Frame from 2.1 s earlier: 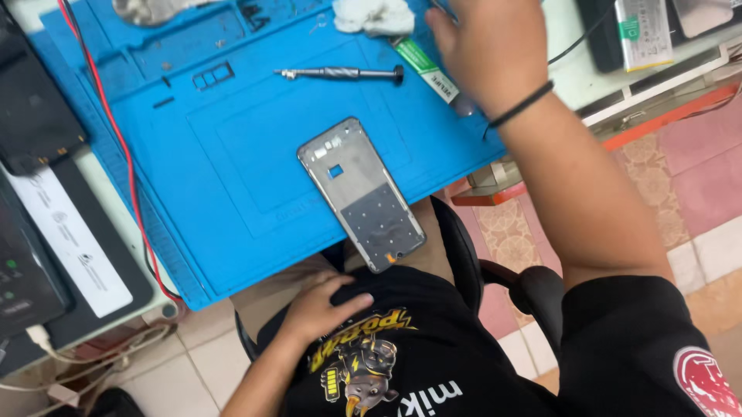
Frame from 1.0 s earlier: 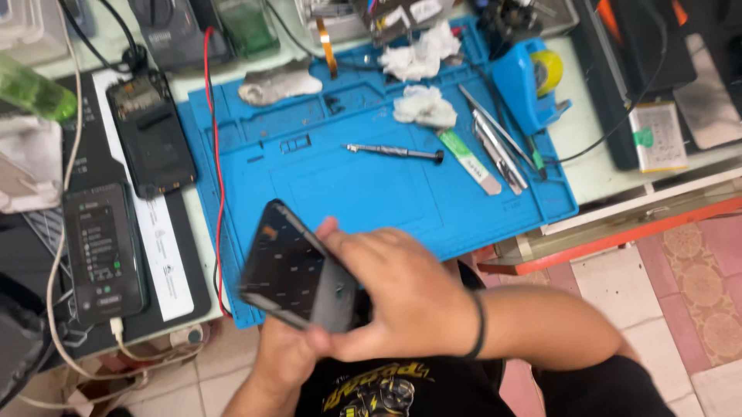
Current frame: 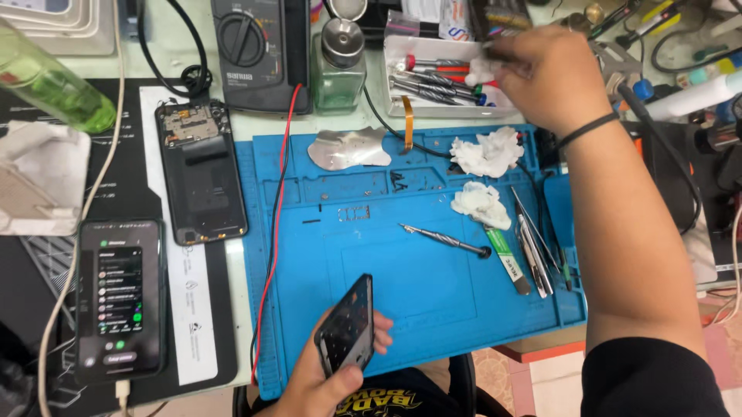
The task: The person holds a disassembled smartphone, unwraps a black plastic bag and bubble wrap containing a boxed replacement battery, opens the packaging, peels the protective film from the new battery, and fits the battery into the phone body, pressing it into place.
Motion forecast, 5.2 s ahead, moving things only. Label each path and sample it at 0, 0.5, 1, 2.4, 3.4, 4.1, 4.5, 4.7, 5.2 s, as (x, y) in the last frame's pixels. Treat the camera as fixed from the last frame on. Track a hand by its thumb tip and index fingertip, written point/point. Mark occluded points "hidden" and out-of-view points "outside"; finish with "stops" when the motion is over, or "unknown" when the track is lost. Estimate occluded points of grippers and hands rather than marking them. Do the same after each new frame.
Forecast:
grey and black smartphone frame: (347, 328) (328, 345) (267, 311) (381, 251) (302, 300) (330, 353) (286, 345) (278, 336) (260, 301)
crumpled white tissue: (487, 153) (487, 153) (487, 153) (487, 153) (490, 139) (511, 133) (526, 129) (531, 133) (531, 133)
small black printed packet: (499, 19) (520, 44) (520, 44) (520, 44) (520, 44) (520, 44) hidden hidden hidden
left hand: (351, 366)/(365, 303) (310, 366)/(359, 304) (267, 348)/(330, 288) (334, 287)/(384, 277) (287, 327)/(356, 286) (304, 344)/(359, 300) (272, 348)/(341, 300) (266, 349)/(336, 296) (265, 330)/(325, 281)
right hand: (501, 81)/(502, 50) (481, 138)/(478, 122) (450, 397)/(439, 366) (546, 265)/(547, 278) (522, 154)/(507, 136) (473, 124)/(459, 91) (522, 123)/(531, 104) (600, 191)/(602, 177) (557, 259)/(561, 243)

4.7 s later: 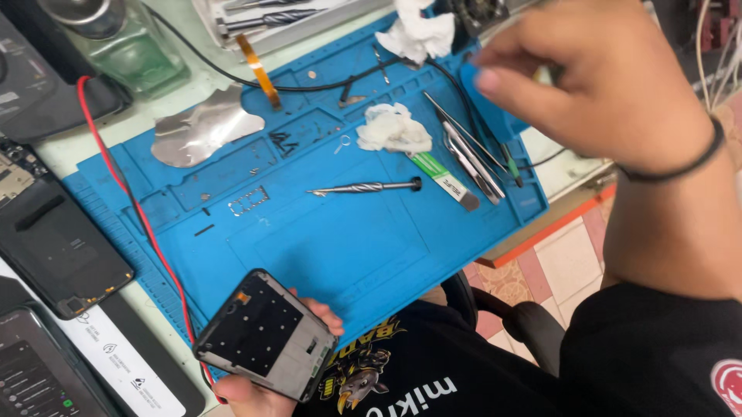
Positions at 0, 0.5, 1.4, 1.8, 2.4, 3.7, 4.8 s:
grey and black smartphone frame: (268, 337) (251, 328) (255, 327) (258, 313) (291, 328) (282, 342) (168, 327)
black and green cleaning brush: (506, 151) hidden hidden (498, 168) (365, 257) (373, 266) (384, 320)
blue tape dispenser: (495, 102) (495, 102) (530, 55) (519, 91) (519, 91) (519, 91) hidden
left hand: (220, 389)/(291, 292) (200, 381)/(270, 285) (198, 377)/(273, 280) (199, 344)/(279, 272) (221, 349)/(327, 295) (284, 386)/(302, 279) (190, 370)/(219, 273)
right hand: (506, 82)/(505, 63) (501, 163)/(500, 145) (514, 82)/(557, 75) (506, 188)/(492, 178) (372, 267)/(332, 260) (389, 274)/(333, 290) (381, 323)/(333, 334)

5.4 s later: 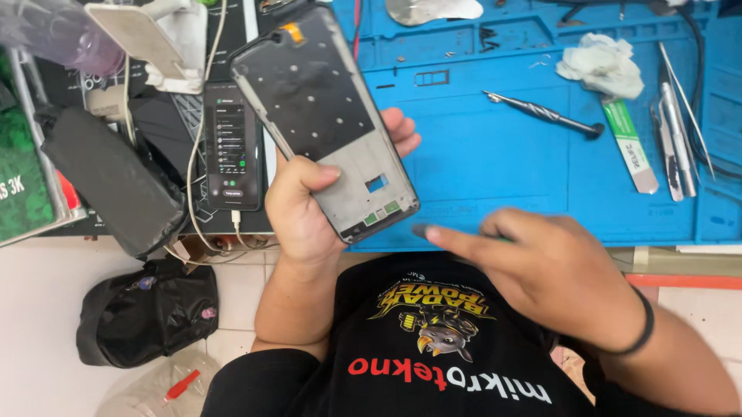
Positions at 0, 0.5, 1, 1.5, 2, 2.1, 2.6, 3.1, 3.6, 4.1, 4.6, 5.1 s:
grey and black smartphone frame: (325, 124) (315, 114) (344, 119) (313, 120) (284, 119) (310, 118) (348, 125) (395, 144) (338, 137) (292, 127) (271, 175) (325, 176)
black and green cleaning brush: (485, 237) (483, 172) (418, 195) (389, 259) (453, 253) (423, 259) (471, 161) (307, 167) (374, 222) (410, 241) (625, 156) outside
left hand: (325, 168)/(369, 96) (229, 133)/(347, 71) (264, 137)/(373, 105) (227, 158)/(322, 102) (196, 159)/(303, 101) (220, 155)/(325, 104) (266, 146)/(355, 96) (333, 164)/(419, 139) (259, 165)/(342, 107) (217, 169)/(313, 110) (225, 196)/(313, 156) (295, 183)/(375, 151)
right hand: (483, 253)/(434, 229) (487, 209)/(455, 173) (463, 219)/(441, 186) (431, 281)/(388, 254) (451, 265)/(412, 236) (431, 275)/(389, 256) (501, 194)/(462, 154) (373, 203)/(321, 159) (415, 242)/(372, 210) (455, 266)/(405, 238) (645, 219)/(622, 173) outside

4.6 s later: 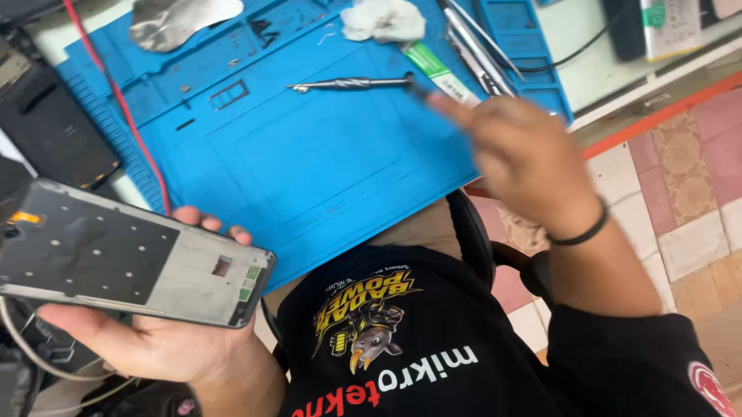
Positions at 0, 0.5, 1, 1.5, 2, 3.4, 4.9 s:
grey and black smartphone frame: (133, 257) (209, 223) (306, 173) (318, 175) (345, 181) stops
black and green cleaning brush: (429, 97) outside (495, 31) stops
black plastic bag: outside outside outside outside outside outside (13, 348)
left hand: (52, 324)/(141, 228) (130, 269)/(210, 191) (364, 231)/(333, 168) (257, 286)/(230, 286) (10, 298)/outside (152, 291)/(65, 288) (86, 257)/(70, 252)
right hand: (482, 140)/(440, 110) (538, 33)/outside (368, 259)/(357, 157) (400, 190)/(360, 118) (408, 156)/(391, 90) (175, 239)/(103, 224) (261, 224)/(239, 206)

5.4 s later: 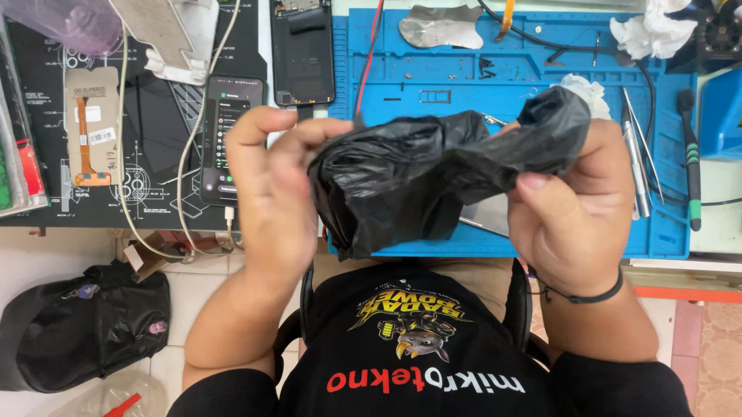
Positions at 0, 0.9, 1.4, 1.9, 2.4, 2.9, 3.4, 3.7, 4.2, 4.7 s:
black plastic bag: (417, 180) (386, 188) (382, 180) (391, 211) (391, 205) (399, 211) (410, 210) (433, 217) (420, 221) (416, 275)
bubble-wrapped replacement part box: hidden hidden (387, 183) (402, 180) (432, 152) (432, 141) (447, 151) (508, 134) (457, 210) (465, 196)
white paper receipt: hidden hidden hidden hidden (398, 175) (424, 189) (429, 183) (458, 177) (447, 227) (455, 242)
left hand: (314, 161)/(300, 123) (334, 221)/(333, 199) (340, 228)/(340, 196) (328, 232)/(344, 212) (350, 199)/(347, 162) (347, 201)/(351, 172) (344, 214)/(331, 172) (353, 208)/(362, 184) (395, 183)/(390, 173) (425, 252)/(441, 219)
right hand: (535, 168)/(546, 152) (486, 215)/(516, 154) (450, 160)/(443, 127) (412, 219)/(425, 175) (421, 184)/(445, 131) (445, 216)/(406, 162) (454, 176)/(433, 142) (491, 167)/(497, 133) (487, 247)/(478, 224) (470, 256)/(442, 208)

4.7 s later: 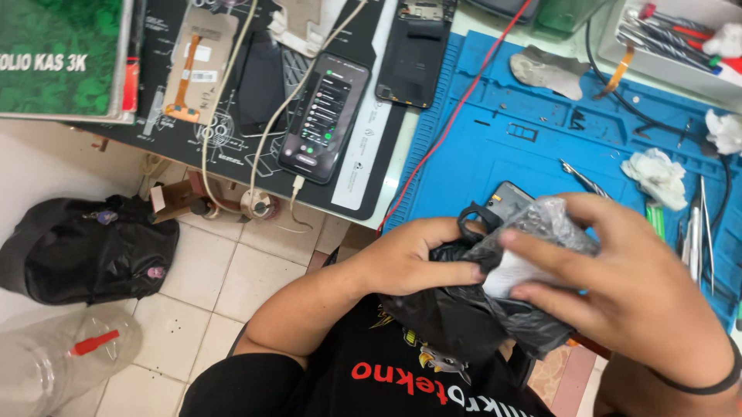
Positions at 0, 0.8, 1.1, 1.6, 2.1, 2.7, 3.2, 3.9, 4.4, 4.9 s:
black plastic bag: (470, 295) (488, 331) (483, 322) (481, 325) (475, 299) (485, 278) (497, 284) (138, 125) outside hidden
bubble-wrapped replacement part box: (539, 235) (521, 287) (520, 294) (511, 303) (554, 251) (580, 231) (608, 271) (644, 257) (665, 249) (617, 206)
white paper receipt: (516, 276) (512, 317) (491, 318) outside (502, 264) (486, 233) (503, 231) (80, 54) hidden hidden
left hand: (476, 277)/(497, 249) (449, 322)/(486, 275) (451, 320)/(474, 289) (449, 311)/(471, 283) (442, 284)/(459, 213) (452, 221)/(454, 205) (460, 243)/(461, 224) (64, 88)/(14, 63) unknown
right hand: (524, 293)/(515, 240) (538, 318)/(544, 300) (553, 334)/(552, 318) outside (541, 290)/(559, 275) (602, 254)/(609, 254) (600, 312)/(635, 303) unknown

